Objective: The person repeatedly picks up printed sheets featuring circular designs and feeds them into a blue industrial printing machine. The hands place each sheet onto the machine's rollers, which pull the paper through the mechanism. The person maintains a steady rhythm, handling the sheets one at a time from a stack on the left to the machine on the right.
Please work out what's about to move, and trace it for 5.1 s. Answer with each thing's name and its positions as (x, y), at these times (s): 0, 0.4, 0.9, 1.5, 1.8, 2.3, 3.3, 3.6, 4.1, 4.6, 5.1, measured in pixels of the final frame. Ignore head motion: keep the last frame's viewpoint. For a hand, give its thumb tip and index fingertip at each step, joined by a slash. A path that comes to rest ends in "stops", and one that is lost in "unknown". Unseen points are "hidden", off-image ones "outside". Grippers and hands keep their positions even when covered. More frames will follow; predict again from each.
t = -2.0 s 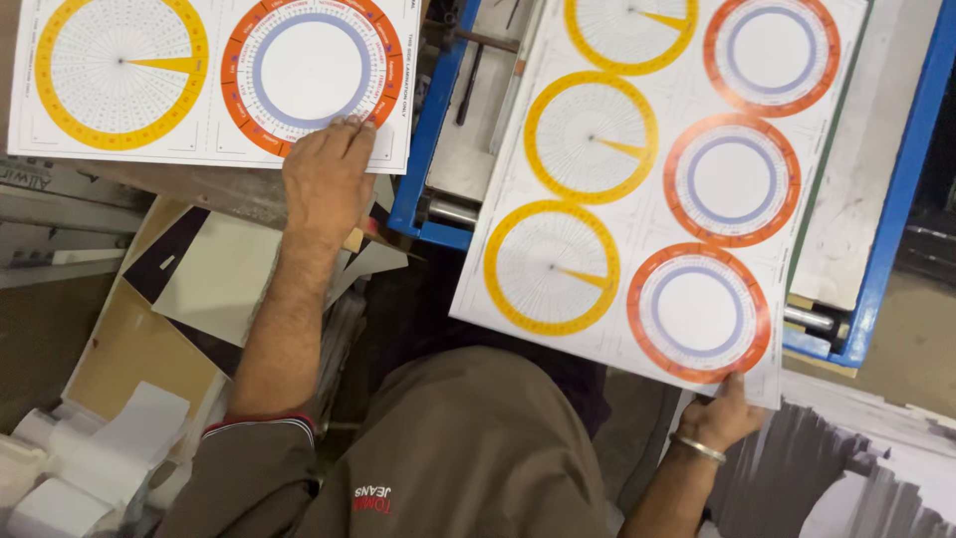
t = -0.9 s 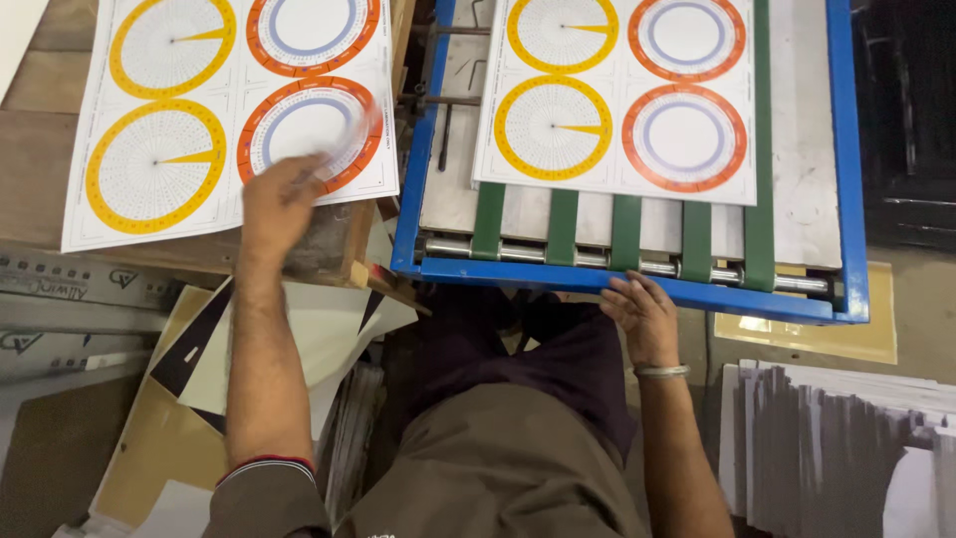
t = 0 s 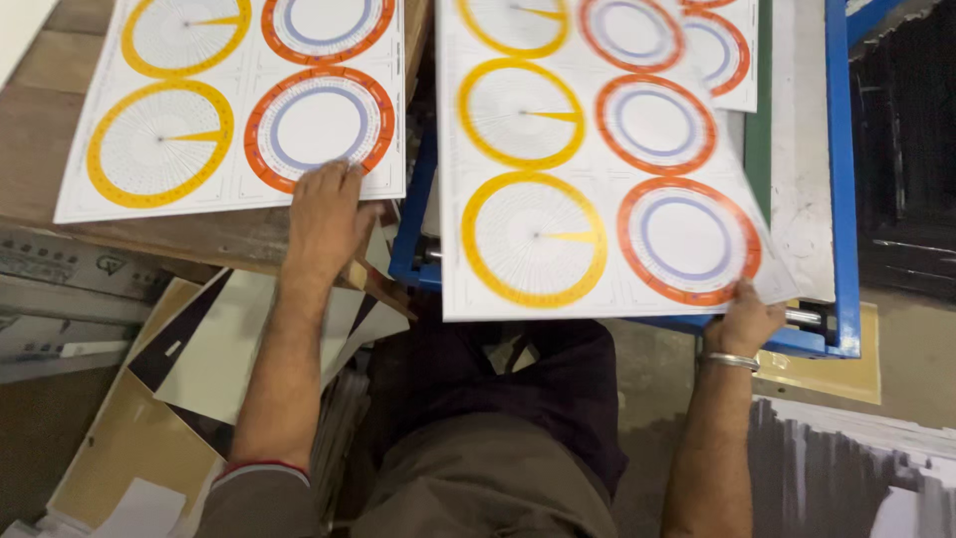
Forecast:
printed sheet with circular dials: (590, 127) (616, 195) (626, 127) (610, 86) (610, 86) (610, 86) hidden hidden hidden hidden hidden
printed sheet with circular dials: (242, 87) (242, 87) (242, 87) (211, 119) (341, 136) (610, 114) (610, 96) (655, 56) (655, 56) hidden hidden
printed sheet with circular dials: hidden hidden hidden hidden (216, 102) (216, 102) (216, 102) (245, 81) (418, 108) (632, 111) (612, 167)
left hand: (377, 211)/(357, 165) (361, 186)/(355, 166) (367, 199)/(361, 174) (295, 139)/(292, 123) (491, 287)/(491, 240) (350, 186)/(350, 156) (363, 204)/(353, 165) (329, 199)/(324, 165) (505, 303)/(504, 253) (367, 201)/(355, 161) (359, 194)/(356, 169)
right hand: (742, 278)/(766, 260) (726, 380)/(749, 361) (715, 284)/(711, 278) (605, 287)/(594, 274) (509, 278)/(503, 257) (724, 281)/(742, 274) (681, 292)/(673, 287) (638, 297)/(627, 287) (545, 271)/(539, 254) (745, 286)/(768, 276) (723, 369)/(742, 352)

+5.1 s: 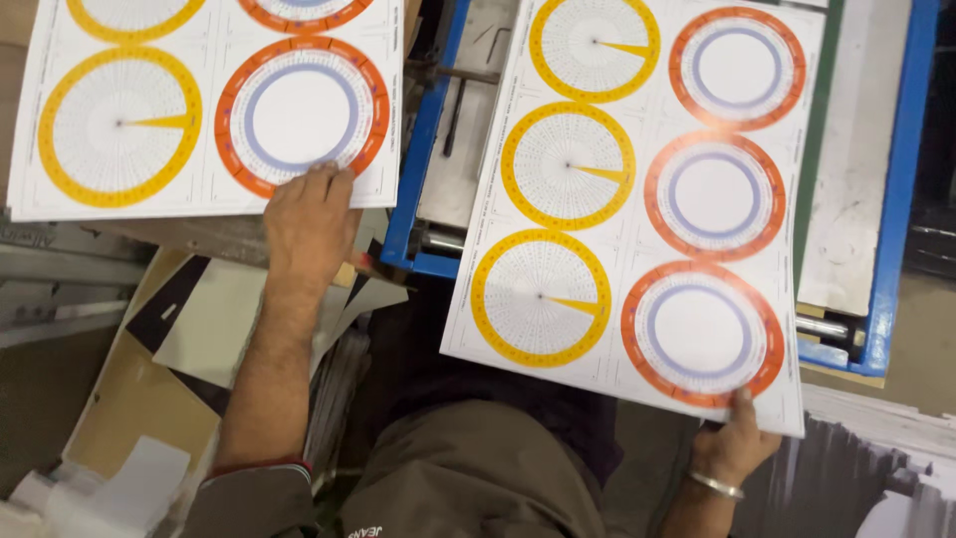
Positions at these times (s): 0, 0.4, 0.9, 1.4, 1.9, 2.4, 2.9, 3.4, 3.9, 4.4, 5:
printed sheet with circular dials: (639, 182) (675, 119) (832, 118) (832, 118) hidden hidden hidden hidden hidden hidden hidden
printed sheet with circular dials: (212, 87) (212, 87) (241, 71) (474, 130) (677, 126) (636, 146) (564, 71) (564, 71) (564, 71) (564, 71) hidden
printed sheet with circular dials: hidden hidden hidden (190, 101) (190, 101) (190, 101) (190, 101) (146, 121) (397, 127) (638, 121) (633, 100)
left hand: (349, 195)/(344, 169) (360, 202)/(343, 163) (301, 161)/(300, 145) (484, 297)/(480, 235) (352, 187)/(349, 145) (343, 191)/(348, 159) (338, 198)/(341, 174) (307, 173)/(307, 143) (442, 272)/(430, 215) (338, 180)/(335, 155) (341, 193)/(339, 165)
right hand: (743, 384)/(766, 366) (742, 289)/(736, 286) (633, 290)/(623, 271) (616, 272)/(613, 254) (777, 311)/(798, 307) (750, 355)/(772, 335) (715, 304)/(703, 293) (612, 282)/(600, 262) (638, 253)/(641, 230) (768, 320)/(787, 305) (748, 285)/(757, 271)

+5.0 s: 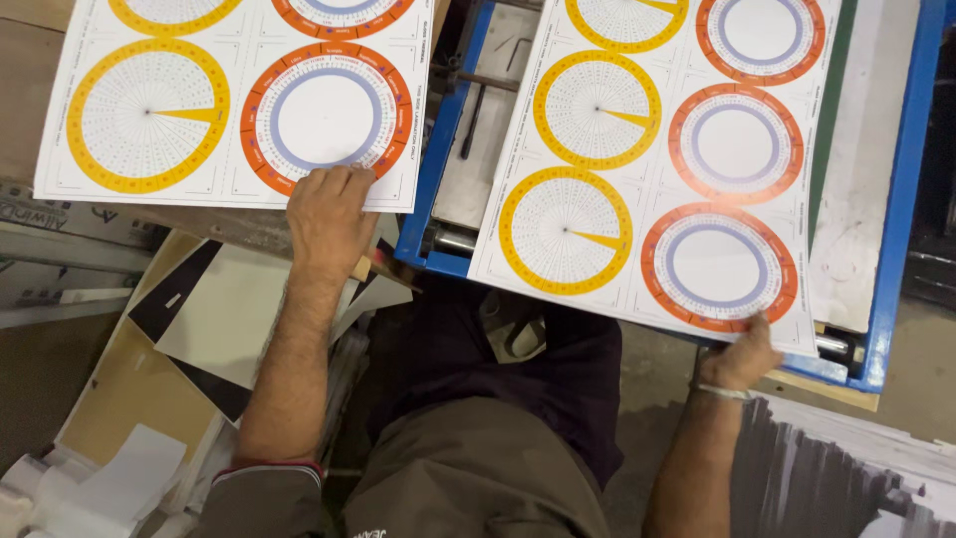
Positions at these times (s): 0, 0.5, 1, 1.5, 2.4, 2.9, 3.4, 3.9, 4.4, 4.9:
printed sheet with circular dials: (666, 130) (690, 91) (690, 91) hidden hidden hidden hidden hidden hidden hidden
printed sheet with circular dials: (239, 87) (229, 87) (427, 127) (686, 131) (671, 118) (671, 73) (671, 73) hidden hidden hidden
printed sheet with circular dials: hidden hidden (235, 92) (235, 92) (235, 92) (232, 92) (482, 126) (674, 148) (657, 158) (667, 89)
left hand: (367, 200)/(369, 173) (337, 189)/(334, 155) (527, 337)/(534, 275) (376, 184)/(375, 142) (382, 222)/(391, 175) (335, 186)/(344, 150) (489, 283)/(487, 227) (380, 173)/(385, 152) (382, 183)/(390, 167) (359, 184)/(362, 152)
right hand: (755, 311)/(763, 298) (634, 308)/(621, 294) (576, 292)/(575, 271) (772, 334)/(795, 319) (722, 312)/(713, 308) (626, 300)/(615, 282) (659, 271)/(660, 250) (779, 341)/(797, 327) (755, 352)/(770, 337) (663, 307)/(652, 297)

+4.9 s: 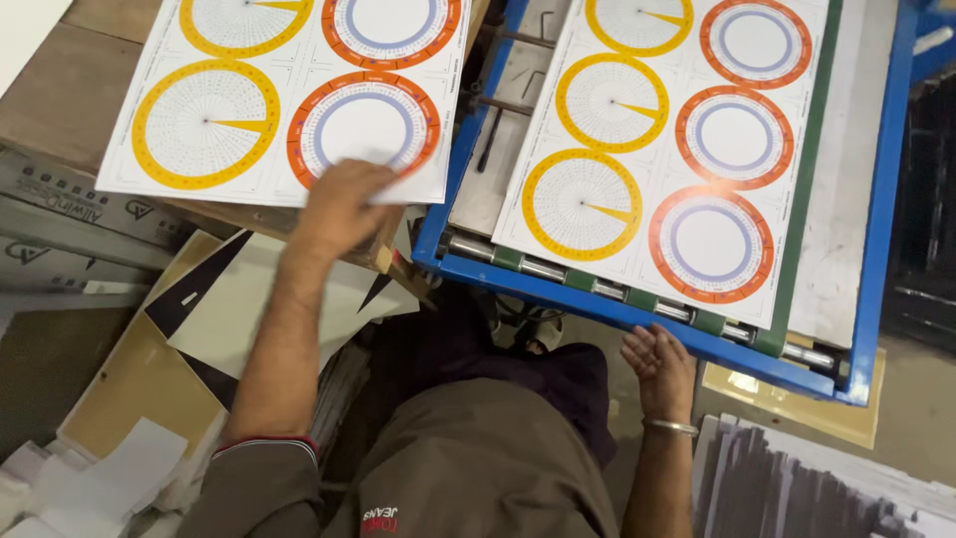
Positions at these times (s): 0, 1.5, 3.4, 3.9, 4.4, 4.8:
printed sheet with circular dials: (291, 82) (652, 187) outside outside outside hidden
printed sheet with circular dials: hidden (280, 86) hidden (441, 41) outside outside
left hand: (382, 199)/(388, 169) (359, 180)/(376, 150) unknown
right hand: (666, 329)/(655, 320) (734, 395)/(752, 381) unknown

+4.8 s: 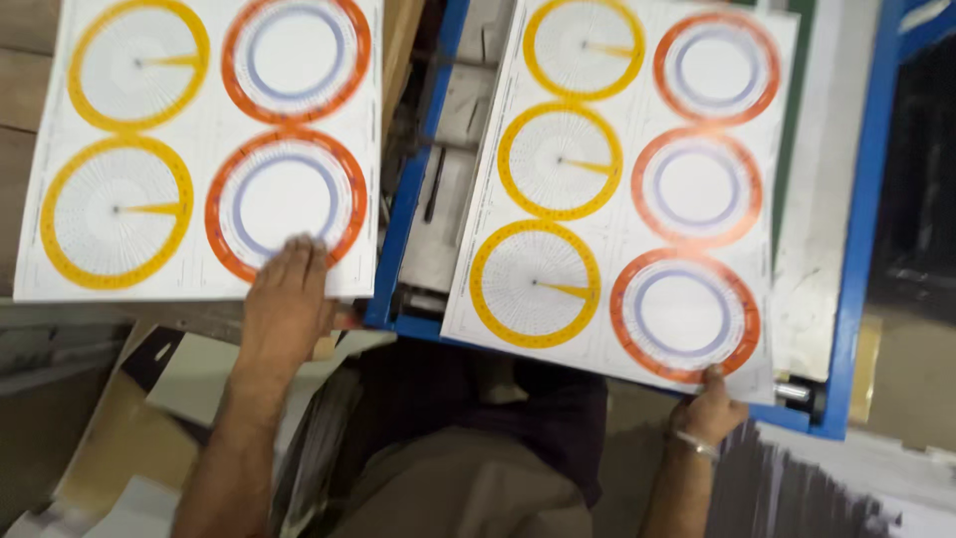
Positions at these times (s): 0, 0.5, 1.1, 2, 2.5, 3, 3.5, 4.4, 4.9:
printed sheet with circular dials: (627, 175) (592, 145) (288, 310) (288, 310) (288, 310) hidden hidden hidden hidden
printed sheet with circular dials: (206, 127) (206, 127) (99, 218) (557, 207) (537, 299) (564, 241) (395, 447) stops
printed sheet with circular dials: hidden hidden hidden (84, 257) (84, 257) (84, 257) (104, 243) (514, 198) (547, 310)
left hand: (326, 300)/(319, 250) (311, 326)/(313, 283) (222, 312)/(223, 284) (284, 317)/(276, 280) (280, 318)/(282, 295) (288, 330)/(287, 305) (254, 314)/(255, 283) (302, 327)/(282, 287) (289, 315)/(282, 293)
right hand: (715, 363)/(729, 351) (724, 280)/(726, 273) (600, 363)/(595, 344) (722, 376)/(744, 364) (701, 444)/(718, 431) (697, 336)/(692, 327) (631, 383)/(625, 364) (728, 356)/(751, 336) (714, 446)/(737, 432)

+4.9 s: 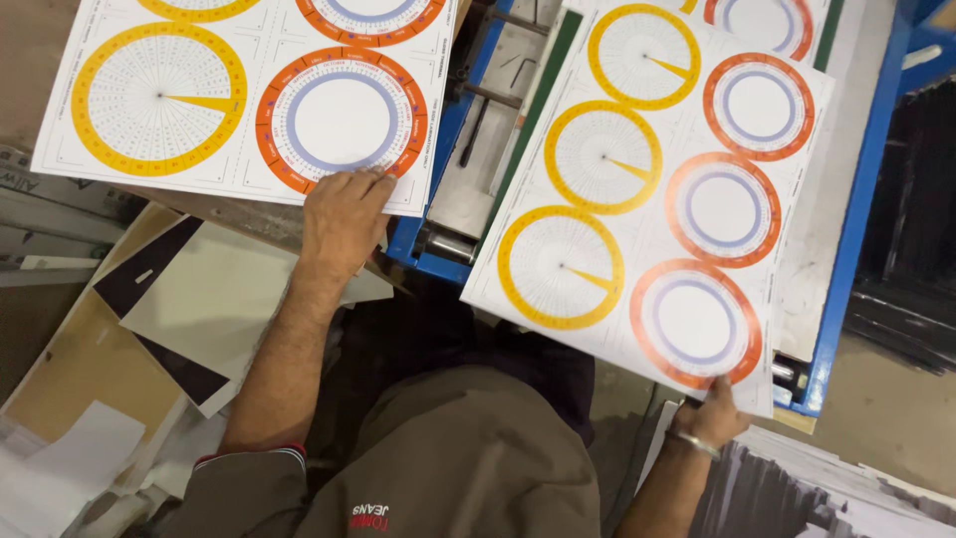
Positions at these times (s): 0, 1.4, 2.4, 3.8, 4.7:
printed sheet with circular dials: (663, 182) (840, 128) (840, 128) hidden hidden
printed sheet with circular dials: (251, 87) (283, 46) (620, 133) (673, 122) (719, 91)
printed sheet with circular dials: hidden hidden (274, 54) (274, 54) (415, 95)
left hand: (383, 204)/(389, 176) (395, 211)/(385, 170) (423, 228)/(408, 178) (376, 217)/(384, 178) (516, 291)/(527, 250)
right hand: (719, 374)/(737, 363) (652, 348)/(649, 334) (725, 301)/(749, 282) (706, 304)/(696, 301) (543, 268)/(533, 246)

